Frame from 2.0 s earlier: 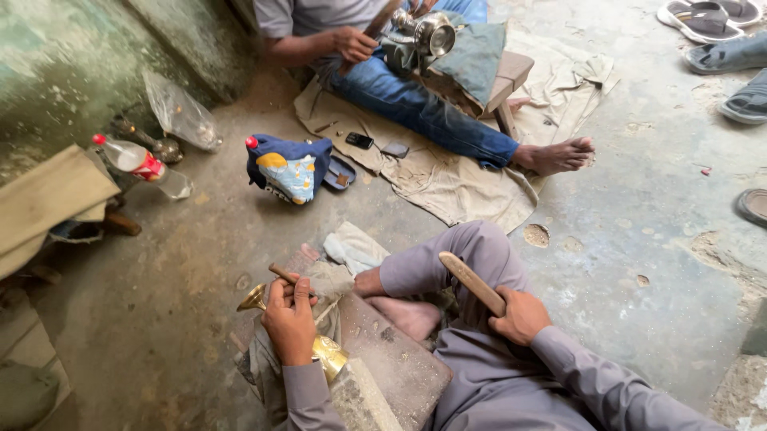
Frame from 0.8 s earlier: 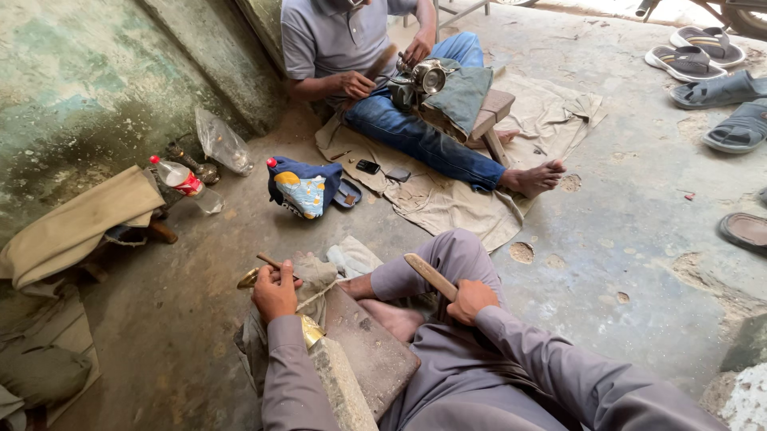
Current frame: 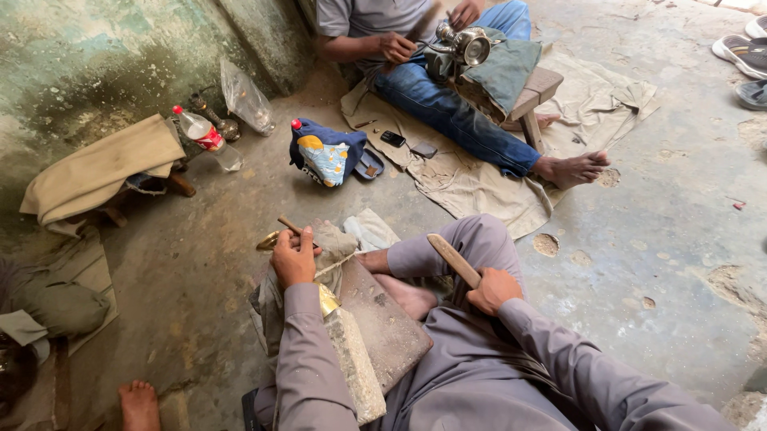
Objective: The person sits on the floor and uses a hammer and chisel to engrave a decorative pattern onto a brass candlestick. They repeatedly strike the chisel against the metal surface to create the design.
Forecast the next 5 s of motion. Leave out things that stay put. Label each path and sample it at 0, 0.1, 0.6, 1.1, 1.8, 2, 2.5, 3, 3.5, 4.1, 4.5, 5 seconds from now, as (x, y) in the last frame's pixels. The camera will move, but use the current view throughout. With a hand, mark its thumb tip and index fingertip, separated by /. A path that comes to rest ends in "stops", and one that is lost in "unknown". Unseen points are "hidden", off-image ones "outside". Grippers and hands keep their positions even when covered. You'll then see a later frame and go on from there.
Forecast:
flat wooden mallet stick: (460, 266) (461, 266) (460, 265) (459, 266) (460, 268) (461, 269) (460, 271) (467, 281) (491, 290) (432, 267) (354, 223) (231, 233)
small metal chisel: (297, 232) (298, 233) (298, 233) (296, 233) (297, 237) (299, 238) (298, 241) (298, 243) (245, 330) (269, 336) (270, 304) (268, 300)
left hand: (308, 227)/(305, 236) (308, 227)/(305, 237) (309, 227)/(304, 236) (307, 228)/(303, 237) (308, 232)/(305, 242) (309, 234)/(306, 242) (308, 235)/(305, 245) (310, 242)/(307, 246) (258, 326)/(257, 322) (278, 331)/(264, 328) (278, 294)/(275, 301) (276, 291)/(272, 298)
right hand: (474, 291)/(474, 278) (474, 292)/(474, 278) (474, 292)/(472, 277) (473, 292)/(472, 276) (474, 295)/(475, 279) (475, 295)/(475, 280) (474, 297)/(474, 281) (474, 309)/(482, 288) (488, 319)/(500, 299) (436, 295)/(450, 272) (367, 234)/(357, 214) (253, 218)/(238, 212)

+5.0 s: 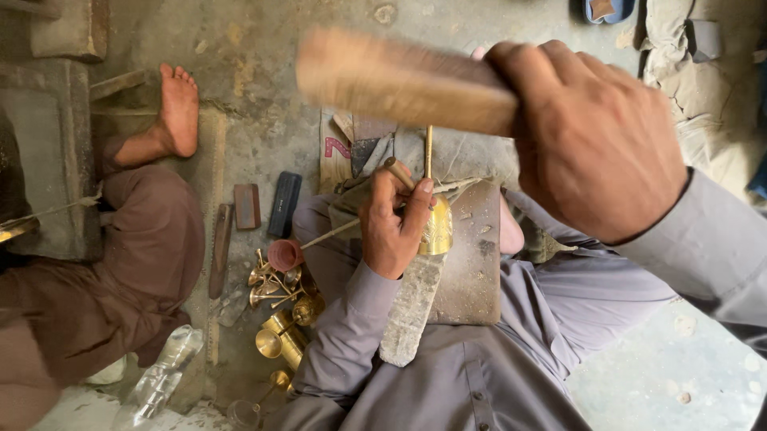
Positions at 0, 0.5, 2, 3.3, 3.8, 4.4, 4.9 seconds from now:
flat wooden mallet stick: (461, 96) (525, 84) (602, 181) (573, 176) (609, 206) (596, 240) (570, 252)
small metal chisel: (409, 183) (424, 178) (466, 186) hidden hidden hidden (422, 219)
left hand: (428, 184)/(414, 183) (442, 184)/(425, 185) (474, 204)/(461, 179) (448, 205)/(430, 207) (442, 223)/(437, 212) (447, 223)/(440, 213) (440, 218)/(421, 213)
right hand: (523, 108)/(509, 66) (568, 109)/(546, 65) (625, 183)/(621, 153) (607, 188)/(602, 137) (588, 191)/(600, 162) (601, 227)/(610, 187) (566, 280)/(589, 260)

